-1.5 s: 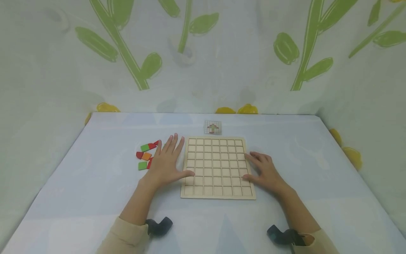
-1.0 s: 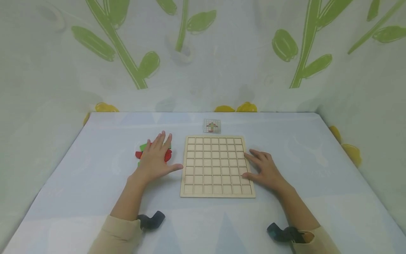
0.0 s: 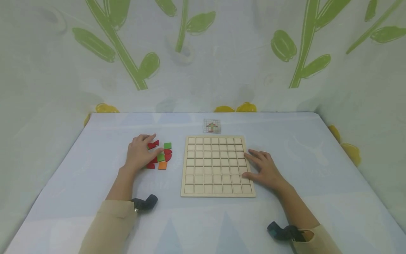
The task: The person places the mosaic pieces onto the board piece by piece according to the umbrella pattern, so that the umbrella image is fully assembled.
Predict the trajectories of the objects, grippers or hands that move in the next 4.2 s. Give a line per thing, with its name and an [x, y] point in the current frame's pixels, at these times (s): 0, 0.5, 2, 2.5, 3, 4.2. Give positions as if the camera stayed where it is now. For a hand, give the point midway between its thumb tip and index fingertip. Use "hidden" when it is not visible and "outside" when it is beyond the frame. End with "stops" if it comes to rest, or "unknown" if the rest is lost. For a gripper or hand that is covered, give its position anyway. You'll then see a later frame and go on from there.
red triangle mosaic piece: [156, 143] [157, 142] [164, 139] [175, 141] [184, 144] [210, 148]
left hand: [156, 143] [156, 144] [163, 141] [173, 142] [182, 144] [209, 148]

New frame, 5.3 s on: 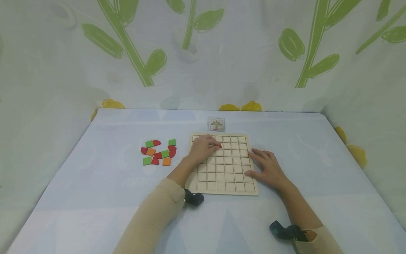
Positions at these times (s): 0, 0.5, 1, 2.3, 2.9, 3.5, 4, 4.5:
left hand: [219, 146] [219, 145] [219, 146] [197, 151] [182, 149] [171, 148] [172, 148] [176, 147]

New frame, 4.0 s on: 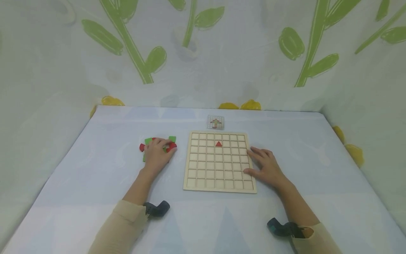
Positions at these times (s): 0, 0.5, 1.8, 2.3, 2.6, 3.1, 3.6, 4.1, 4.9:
red quarter-circle mosaic piece: [173, 145] [176, 146] [182, 145] [191, 148] [197, 149] [207, 152] [217, 152] [224, 149] [227, 150]
left hand: [172, 146] [176, 145] [179, 145] [188, 148] [194, 150] [205, 152] [215, 152] [222, 150] [225, 150]

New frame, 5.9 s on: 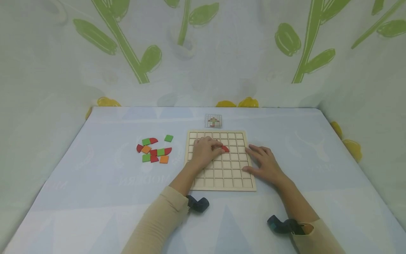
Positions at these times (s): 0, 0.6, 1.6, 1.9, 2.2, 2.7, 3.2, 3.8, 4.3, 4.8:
left hand: [223, 149] [217, 142] [216, 146] [216, 149] [215, 152] [210, 157] [202, 164] [187, 162] [174, 157] [170, 154]

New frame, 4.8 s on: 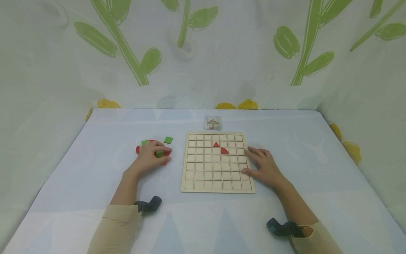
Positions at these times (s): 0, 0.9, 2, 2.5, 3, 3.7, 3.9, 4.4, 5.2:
red quarter-circle mosaic piece: [167, 153] [172, 155] [177, 158] [182, 160] [188, 161] [198, 159] [201, 160] [208, 160] [222, 159]
left hand: [169, 156] [170, 155] [173, 159] [179, 162] [186, 163] [196, 160] [199, 161] [206, 161] [220, 160]

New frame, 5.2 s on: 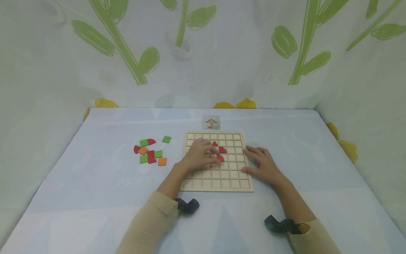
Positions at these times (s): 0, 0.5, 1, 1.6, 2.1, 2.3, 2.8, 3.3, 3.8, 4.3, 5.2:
red quarter-circle mosaic piece: [220, 158] [229, 158] stops
left hand: [218, 159] [227, 159] [230, 158] [230, 157] [230, 157] [230, 157] [227, 156] [222, 158] [213, 159] [201, 157] [172, 147]

